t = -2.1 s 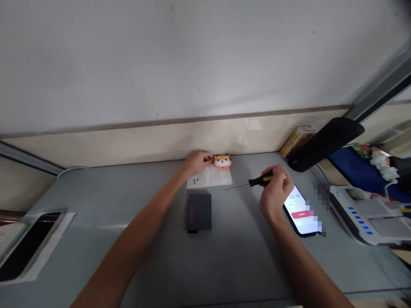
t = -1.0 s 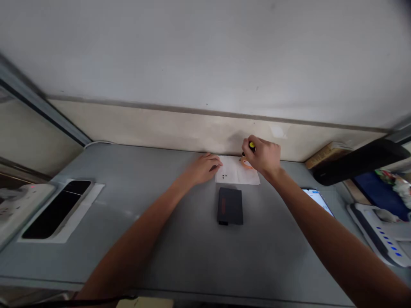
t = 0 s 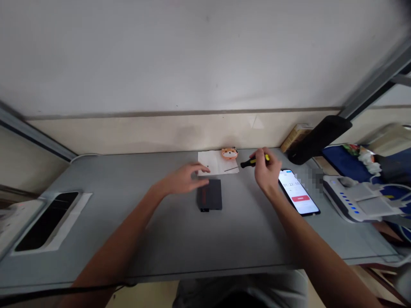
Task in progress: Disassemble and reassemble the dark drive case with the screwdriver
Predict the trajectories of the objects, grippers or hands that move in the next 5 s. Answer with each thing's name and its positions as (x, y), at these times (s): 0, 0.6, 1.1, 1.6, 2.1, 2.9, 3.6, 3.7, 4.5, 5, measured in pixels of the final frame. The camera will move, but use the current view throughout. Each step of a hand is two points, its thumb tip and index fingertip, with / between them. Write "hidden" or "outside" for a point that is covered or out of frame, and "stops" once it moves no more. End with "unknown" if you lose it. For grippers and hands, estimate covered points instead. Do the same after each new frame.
black and yellow screwdriver: (248, 163) (261, 193) (258, 184) (238, 192) (251, 183) (248, 183) (258, 167) (257, 168) (220, 170) (222, 170)
dark drive case lid with red lettering: (211, 194) (226, 208) (223, 194) (230, 185) (251, 185) stops
dark drive case base tray: hidden hidden (208, 200) (210, 198) (211, 196) (217, 194) stops
green circuit board: hidden hidden hidden (211, 193) (220, 193) stops
left hand: (206, 182)/(210, 175) (223, 221)/(220, 200) (220, 207)/(220, 184) (214, 209)/(219, 187) (211, 203)/(216, 183) (217, 191)/(218, 194) (220, 167)/(219, 170) (212, 172)/(211, 176) (205, 183)/(206, 187) (204, 182)/(205, 188)
right hand: (257, 149)/(250, 160) (260, 177)/(268, 193) (273, 181)/(261, 188) (248, 183)/(243, 193) (265, 171)/(257, 182) (266, 168)/(254, 180) (271, 153)/(259, 162) (269, 153)/(258, 164) (222, 155)/(223, 168) (223, 155)/(225, 169)

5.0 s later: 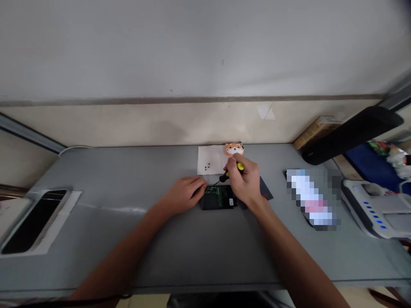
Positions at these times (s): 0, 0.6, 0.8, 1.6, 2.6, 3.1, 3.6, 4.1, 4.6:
black and yellow screwdriver: (226, 175) (224, 177) (223, 178) (222, 180) (264, 161) (268, 160) (270, 160) (274, 159) (289, 164)
left hand: (204, 185)/(206, 190) (204, 185)/(206, 191) (204, 186)/(205, 191) (204, 186)/(205, 190) (217, 173)/(216, 175) (223, 166)/(225, 166) (226, 168)/(226, 171) (227, 165)/(225, 170) (229, 205)/(232, 184)
right hand: (228, 158)/(229, 174) (229, 160)/(229, 176) (228, 161)/(228, 177) (226, 163)/(227, 180) (285, 146)/(271, 156) (286, 151)/(276, 157) (289, 150)/(278, 155) (293, 149)/(281, 154) (310, 145)/(298, 160)

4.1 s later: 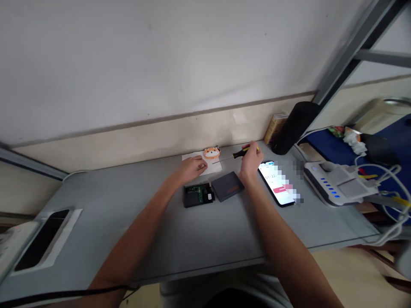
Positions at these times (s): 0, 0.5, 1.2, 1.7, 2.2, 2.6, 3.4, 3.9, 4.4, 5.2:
black and yellow screwdriver: (239, 154) (243, 156) (237, 164) (252, 151) (235, 165) (234, 168) (226, 167) (225, 167) (220, 171) (220, 172)
dark drive case lid with red lettering: (227, 186) (227, 186) (227, 186) (227, 186) (225, 186) (227, 186) (218, 181) (217, 180) (215, 181) (216, 183)
dark drive case base tray: (197, 195) (200, 196) (196, 193) (199, 192) (195, 186) (193, 187) (193, 186) (191, 185) (191, 185) (193, 188)
green circuit board: (203, 193) (205, 195) (202, 191) (207, 192) (211, 214) (208, 210) (208, 210) (212, 212) (208, 204) (207, 205)
left hand: (205, 167)/(205, 171) (208, 199)/(209, 181) (203, 195)/(204, 180) (209, 197)/(212, 183) (212, 219)/(214, 202) (189, 187)/(187, 195) (189, 184)/(189, 193) (215, 225)/(219, 211) (207, 209)/(212, 197) (181, 184)/(182, 188)
right hand: (252, 144)/(243, 149) (254, 138)/(247, 151) (241, 135)/(240, 156) (269, 114)/(266, 140) (223, 171)/(224, 169) (224, 175)/(226, 175) (216, 170)/(220, 172) (215, 169)/(219, 171) (210, 174)/(212, 173) (213, 181)/(211, 174)

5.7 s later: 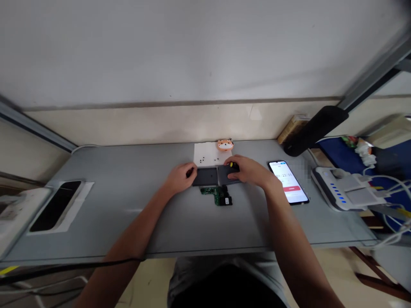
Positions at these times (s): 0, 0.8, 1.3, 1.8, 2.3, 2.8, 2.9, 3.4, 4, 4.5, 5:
left hand: (194, 171)/(194, 175) (193, 168)/(198, 166) (194, 170)/(196, 173) stops

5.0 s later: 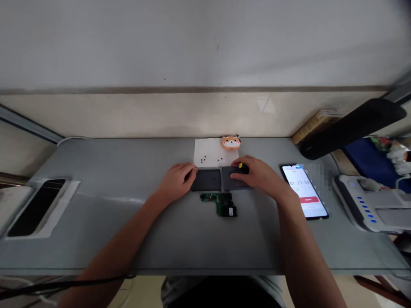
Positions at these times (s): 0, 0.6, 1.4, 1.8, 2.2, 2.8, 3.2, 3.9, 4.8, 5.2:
black and yellow screwdriver: (243, 168) (243, 168) (243, 168) (243, 168) (243, 168) (243, 168) (244, 168) (243, 168) (251, 161) (248, 167)
left hand: (195, 170)/(197, 175) (192, 167)/(195, 171) (186, 165)/(193, 172) (188, 167)/(194, 175) (188, 167)/(194, 175) (192, 170)/(196, 177) (195, 171)/(196, 179) stops
right hand: (232, 174)/(231, 170) (232, 175)/(231, 170) (232, 175)/(233, 171) (233, 175)/(233, 171) (233, 174)/(233, 170) (233, 175)/(232, 171) (233, 175)/(233, 171) (233, 175)/(233, 171) (238, 161)/(235, 163) (237, 173)/(235, 168)

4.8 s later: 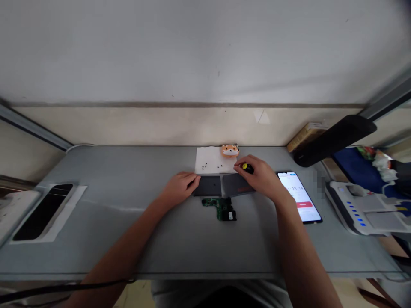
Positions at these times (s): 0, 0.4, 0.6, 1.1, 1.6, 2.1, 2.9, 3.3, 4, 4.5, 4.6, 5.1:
black and yellow screwdriver: (248, 168) (246, 174) (245, 173) (244, 173) (249, 197) (235, 220) (225, 191) (224, 192) (246, 164) (239, 167) (240, 166) (243, 167)
green circuit board: (222, 207) (222, 207) (222, 207) (222, 207) (222, 207) (223, 209) (213, 184) (212, 186) (215, 186) stops
left hand: (199, 177)/(194, 188) (200, 177)/(195, 188) (199, 177)/(194, 188) (200, 177)/(194, 188) (195, 175)/(200, 171) (189, 178)/(193, 176) (191, 182)/(194, 183) (191, 183)/(193, 186) (213, 195)/(219, 176) (214, 195)/(220, 179) (214, 196)/(219, 181) (214, 196)/(212, 188)
right hand: (236, 167)/(234, 170) (235, 179)/(234, 174) (235, 178)/(234, 175) (233, 175)/(233, 175) (233, 194)/(231, 193) (228, 227)/(227, 218) (215, 193)/(213, 186) (217, 197)/(213, 189) (250, 155)/(244, 165) (238, 160)/(237, 168) (242, 157)/(239, 166) (253, 152)/(244, 165)

